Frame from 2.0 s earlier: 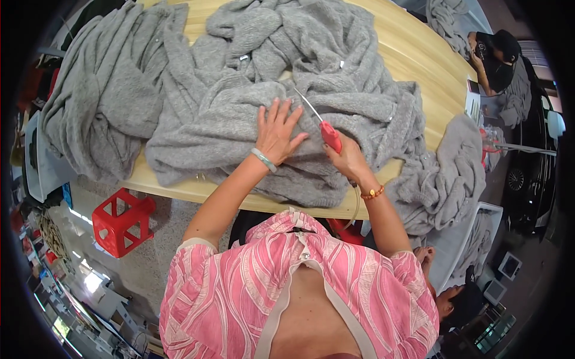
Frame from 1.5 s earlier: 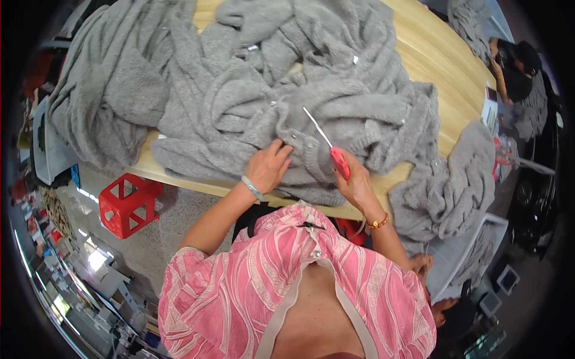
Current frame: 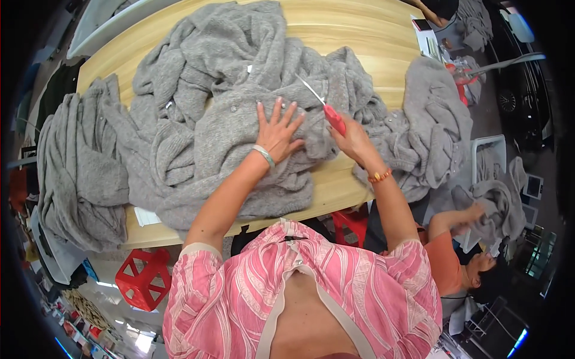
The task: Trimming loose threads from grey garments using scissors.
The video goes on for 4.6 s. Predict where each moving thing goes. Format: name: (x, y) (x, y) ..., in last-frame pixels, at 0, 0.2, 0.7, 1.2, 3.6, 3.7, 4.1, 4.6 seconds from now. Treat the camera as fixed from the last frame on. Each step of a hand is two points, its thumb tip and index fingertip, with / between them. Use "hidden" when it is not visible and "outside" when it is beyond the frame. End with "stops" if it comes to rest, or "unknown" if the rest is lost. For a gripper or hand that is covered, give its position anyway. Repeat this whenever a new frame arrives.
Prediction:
red-handled thread trimming tool: (332, 114) (346, 156) (278, 134) (326, 167) hidden hidden (427, 155) (375, 184)
grey knit cardigan: (270, 126) (273, 123) (266, 125) (272, 121) (405, 110) (452, 109) (432, 116) (415, 111)
left hand: (301, 141)/(303, 116) (297, 139)/(296, 114) (296, 139)/(298, 114) (247, 100)/(239, 86) (445, 176)/(464, 152) (469, 162)/(481, 141) (354, 150)/(358, 130) (277, 182)/(281, 174)
right hand: (333, 127)/(332, 117) (349, 169)/(353, 161) (292, 147)/(293, 138) (329, 180)/(332, 171) (439, 167)/(453, 147) (489, 157)/(501, 145) (425, 164)/(431, 154) (376, 197)/(379, 174)

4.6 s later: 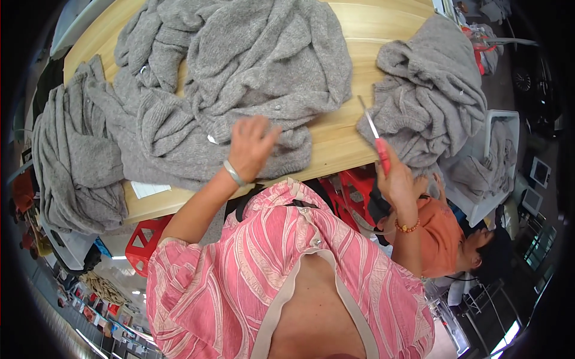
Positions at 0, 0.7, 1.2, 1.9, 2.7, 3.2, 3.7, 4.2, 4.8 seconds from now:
red-handled thread trimming tool: (381, 148) (329, 165) (297, 187) (292, 187) (317, 118) (257, 28) (350, 19) (276, 23) (389, 81)
grey knit cardigan: (265, 72) (264, 74) (261, 81) (257, 75) (263, 60) (263, 67) (275, 81) (283, 81) (289, 92)
left hand: (271, 144)/(275, 135) (284, 140)/(296, 123) (252, 145)/(262, 135) (263, 133)/(268, 128) (274, 129)/(272, 126) (243, 125)/(222, 102) (282, 178)/(283, 169) (300, 184)/(308, 164) (222, 178)/(227, 163)
right hand: (381, 162)/(386, 137) (341, 181)/(336, 161) (307, 200)/(304, 181) (299, 206)/(296, 186) (328, 131)/(318, 108) (270, 41)/(266, 31) (341, 35)/(348, 26) (287, 39)/(290, 24) (382, 91)/(387, 79)

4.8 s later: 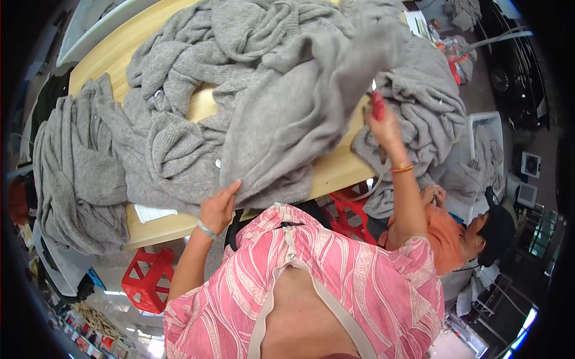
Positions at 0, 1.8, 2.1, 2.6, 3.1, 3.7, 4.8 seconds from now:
red-handled thread trimming tool: (376, 101) (334, 169) (341, 172) hidden hidden (422, 120) (367, 131)
grey knit cardigan: (292, 117) (288, 120) (286, 116) (305, 117) (427, 125) (420, 104) (420, 104)
grey knit cardigan: (368, 22) (398, 44) (398, 44) (398, 44) (398, 44) (380, 32) (270, 117)
left hand: (232, 200)/(237, 184) (283, 134)/(285, 133) (274, 136)/(272, 135) (315, 200)/(319, 197) (390, 181)/(399, 176) (366, 75)/(380, 51) (190, 192)/(191, 174)
right hand: (372, 111)/(375, 100) (337, 186)/(340, 177) (342, 185)/(346, 178) (317, 214)/(313, 201) (441, 168)/(451, 153) (421, 128)/(427, 119) (368, 142)/(370, 121)

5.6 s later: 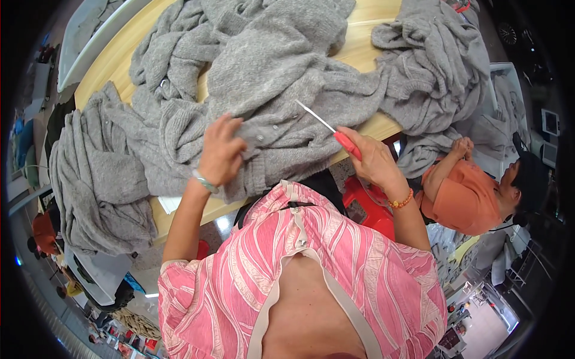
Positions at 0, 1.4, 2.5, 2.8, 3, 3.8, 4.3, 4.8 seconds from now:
red-handled thread trimming tool: (343, 140) (322, 171) (318, 43) (325, 126) (314, 170) (258, 34) (316, 123) (270, 159)
grey knit cardigan: (279, 94) (280, 99) (264, 101) (256, 103) (255, 102) (200, 89) (214, 88) (215, 83)
left hand: (240, 149)/(240, 144) (265, 139)/(267, 131) (143, 101)/(146, 97) (137, 143)/(137, 142) (123, 118)/(125, 114) (118, 195)/(119, 191) (228, 139)/(219, 126) (196, 143)/(197, 142)
right hand: (353, 150)/(344, 127) (332, 186)/(326, 167) (320, 61)/(321, 36) (327, 141)/(309, 124) (331, 175)/(318, 167) (282, 36)/(272, 28) (329, 131)/(316, 116) (290, 166)/(278, 153)

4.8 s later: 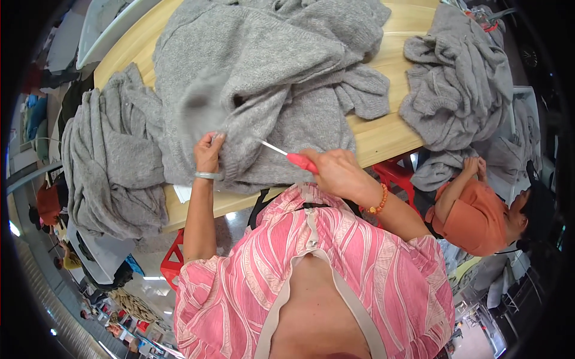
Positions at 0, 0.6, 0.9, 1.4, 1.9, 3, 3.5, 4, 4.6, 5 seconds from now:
red-handled thread trimming tool: (297, 160) (336, 137) (321, 142) (320, 158) (314, 166) hidden hidden hidden (427, 121) (373, 121)
grey knit cardigan: (247, 76) (244, 75) (245, 72) (235, 81) (211, 106) (242, 89) (502, 37) (483, 48) (476, 54) (476, 54)
grey knit cardigan: hidden hidden hidden hidden hidden outside outside outside (325, 11) (302, 85)
left hand: (222, 133)/(223, 133) (263, 89)/(261, 85) (261, 92)/(263, 93) (252, 131)/(244, 125) (243, 144)/(242, 138) (241, 236)/(241, 224) (453, 73)/(468, 56) (479, 79)/(481, 70) (309, 40)/(303, 39) (265, 186)/(258, 181)
right hand: (317, 169)/(307, 154) (345, 147)/(338, 130) (336, 153)/(329, 140) (335, 168)/(323, 155) (327, 174)/(316, 161) (298, 143)/(288, 125) (484, 75)/(494, 63) (489, 101)/(488, 94) (427, 125)/(433, 102) (382, 132)/(374, 104)

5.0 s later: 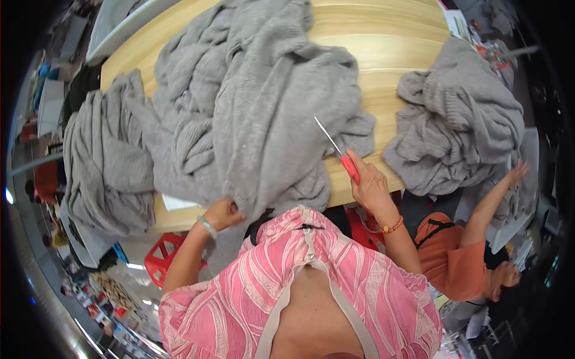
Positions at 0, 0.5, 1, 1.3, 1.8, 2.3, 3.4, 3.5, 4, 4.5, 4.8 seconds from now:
red-handled thread trimming tool: (348, 165) (305, 178) (295, 181) (306, 166) (294, 200) (339, 151) (375, 132) (369, 112) (273, 84) (428, 12) (419, 108)
grey knit cardigan: (283, 121) (281, 129) (282, 132) (286, 131) (283, 131) (278, 132) (310, 110) (306, 107) (323, 98) (314, 96) (330, 112)
left hand: (240, 210)/(235, 204) (255, 139)/(247, 130) (251, 141)/(246, 137) (266, 114)/(258, 114) (242, 161)/(241, 159) (330, 232)/(331, 226) (282, 97)/(277, 96) (282, 90)/(279, 88) (331, 202)/(343, 192) (238, 158)/(243, 142) (289, 183)/(296, 171)
right hand: (355, 176)/(351, 149) (314, 188)/(308, 162) (300, 194)/(298, 173) (309, 181)/(309, 159) (304, 207)/(299, 191) (338, 166)/(337, 144) (373, 143)/(377, 123) (366, 125)/(372, 103) (286, 100)/(289, 79) (404, 28)/(410, 16) (411, 115)/(420, 106)

